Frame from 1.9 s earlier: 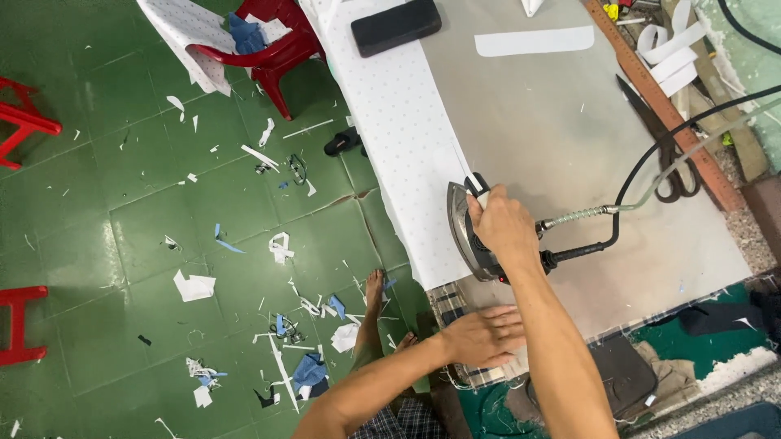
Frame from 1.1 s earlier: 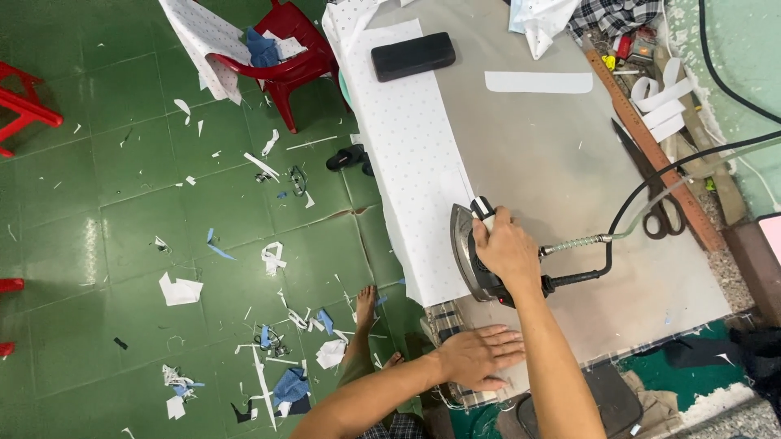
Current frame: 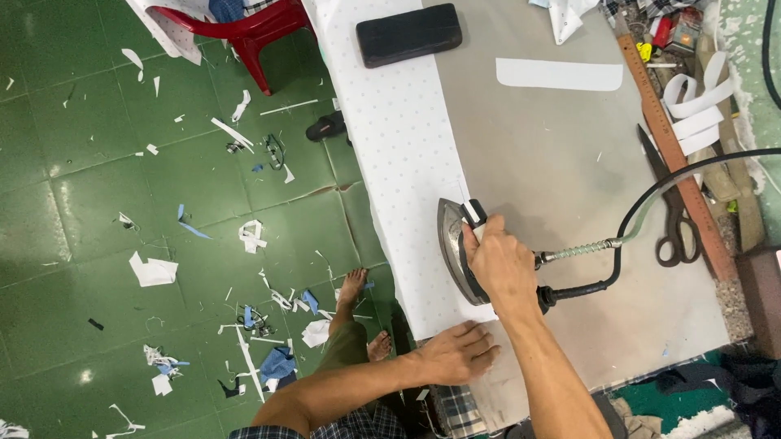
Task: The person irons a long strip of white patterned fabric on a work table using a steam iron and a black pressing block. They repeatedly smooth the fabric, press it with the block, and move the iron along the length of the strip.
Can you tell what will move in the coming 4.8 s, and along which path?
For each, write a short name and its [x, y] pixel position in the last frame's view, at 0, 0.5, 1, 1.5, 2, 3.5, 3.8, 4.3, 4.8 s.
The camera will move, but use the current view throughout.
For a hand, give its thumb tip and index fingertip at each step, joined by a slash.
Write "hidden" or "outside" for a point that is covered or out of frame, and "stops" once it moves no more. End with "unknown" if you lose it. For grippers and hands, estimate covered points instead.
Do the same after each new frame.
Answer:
steam iron: [472, 254] [461, 218] [452, 186] [439, 156] [445, 179] [492, 330] [485, 280] [485, 264] [499, 304]
black pressing block: [409, 34] [409, 34] [409, 34] [409, 34] [409, 34] [409, 34] [409, 34] [430, 47] [455, 224]
left hand: [493, 359]/[495, 348] [490, 352]/[495, 310] [490, 350]/[494, 309] [487, 350]/[497, 309] [487, 350]/[494, 305] [410, 324]/[420, 312] [406, 97]/[413, 53] [416, 70]/[432, 37] [434, 223]/[467, 236]
right hand: [464, 228]/[491, 242] [453, 192]/[482, 205] [445, 159]/[474, 171] [436, 125]/[465, 136] [442, 139]/[466, 152] [485, 302]/[502, 311] [482, 250]/[495, 264] [509, 241]/[513, 266] [527, 290]/[518, 319]

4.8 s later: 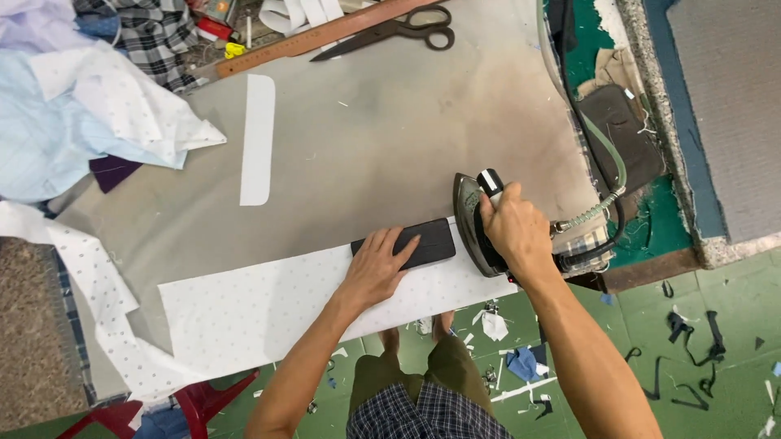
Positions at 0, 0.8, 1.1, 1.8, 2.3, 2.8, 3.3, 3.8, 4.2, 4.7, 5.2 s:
steam iron: [488, 227] [497, 233] [496, 231] [498, 235] [500, 239] [497, 236] [504, 241] [512, 239] [469, 255] [458, 256] [495, 247]
black pressing block: [405, 246] [407, 246] [407, 246] [407, 245] [406, 245] [406, 246] [408, 248] [373, 253] [265, 317] [319, 282] [365, 249]
left hand: [404, 269]/[418, 241] [421, 273]/[422, 235] [422, 273]/[422, 236] [422, 270]/[420, 237] [421, 269]/[418, 237] [421, 270]/[416, 238] [424, 272]/[421, 238] [396, 267]/[387, 238] [290, 310]/[256, 314] [344, 286]/[319, 256] [378, 269]/[381, 226]
right hand: [476, 200]/[503, 208] [487, 203]/[512, 210] [491, 198]/[516, 207] [490, 200]/[516, 207] [488, 206]/[515, 211] [489, 201]/[512, 207] [493, 205]/[515, 213] [485, 227]/[508, 217] [449, 274]/[459, 246] [436, 269]/[443, 246] [475, 259]/[479, 234]

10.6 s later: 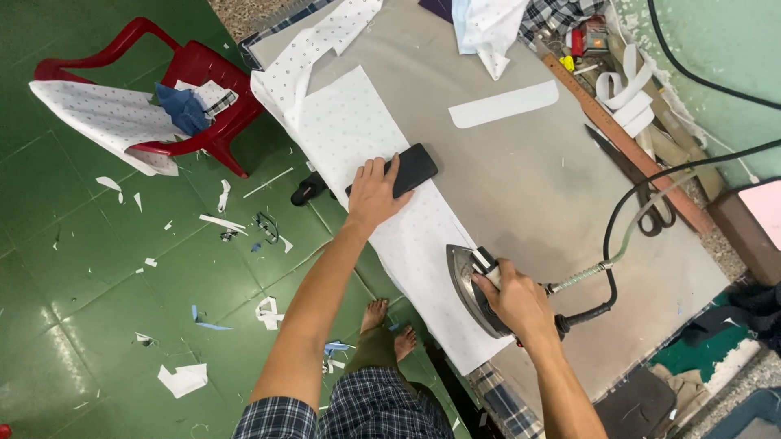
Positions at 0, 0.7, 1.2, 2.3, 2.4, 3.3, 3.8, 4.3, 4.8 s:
steam iron: [484, 293] [469, 266] [485, 294] [485, 287] [489, 293] [480, 280] [459, 253] [447, 236] [435, 221]
black pressing block: [393, 177] [381, 230] [517, 373] [529, 353] [533, 357] [532, 355] [516, 324] stops
left hand: [411, 189]/[397, 157] [399, 242]/[376, 214] [526, 402]/[539, 362] [543, 401]/[564, 362] [546, 406]/[569, 367] [531, 394]/[568, 368] [509, 360]/[545, 338] [514, 341]/[502, 292] [512, 334]/[498, 292]
right hand: [474, 280]/[497, 269] [453, 241]/[470, 231] [462, 266]/[489, 268] [462, 257]/[482, 258] [467, 263]/[489, 264] [463, 254]/[487, 256] [442, 225]/[467, 227] [431, 212]/[455, 209] [420, 197]/[445, 195]

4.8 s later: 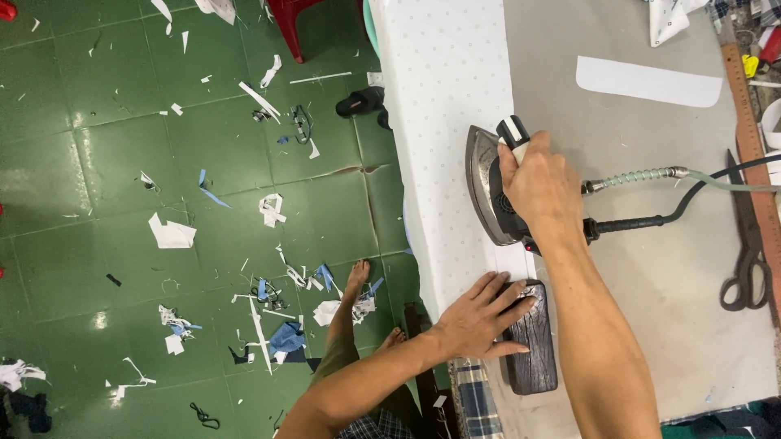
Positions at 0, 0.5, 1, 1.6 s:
steam iron: [503, 188] [500, 174] [505, 195] [512, 228]
left hand: [529, 352]/[534, 299] [523, 351]/[532, 298] [510, 406]/[557, 364] [512, 404]/[555, 367]
right hand: [501, 151]/[530, 162] [501, 129]/[532, 146] [506, 146]/[529, 165] [510, 183]/[534, 199]

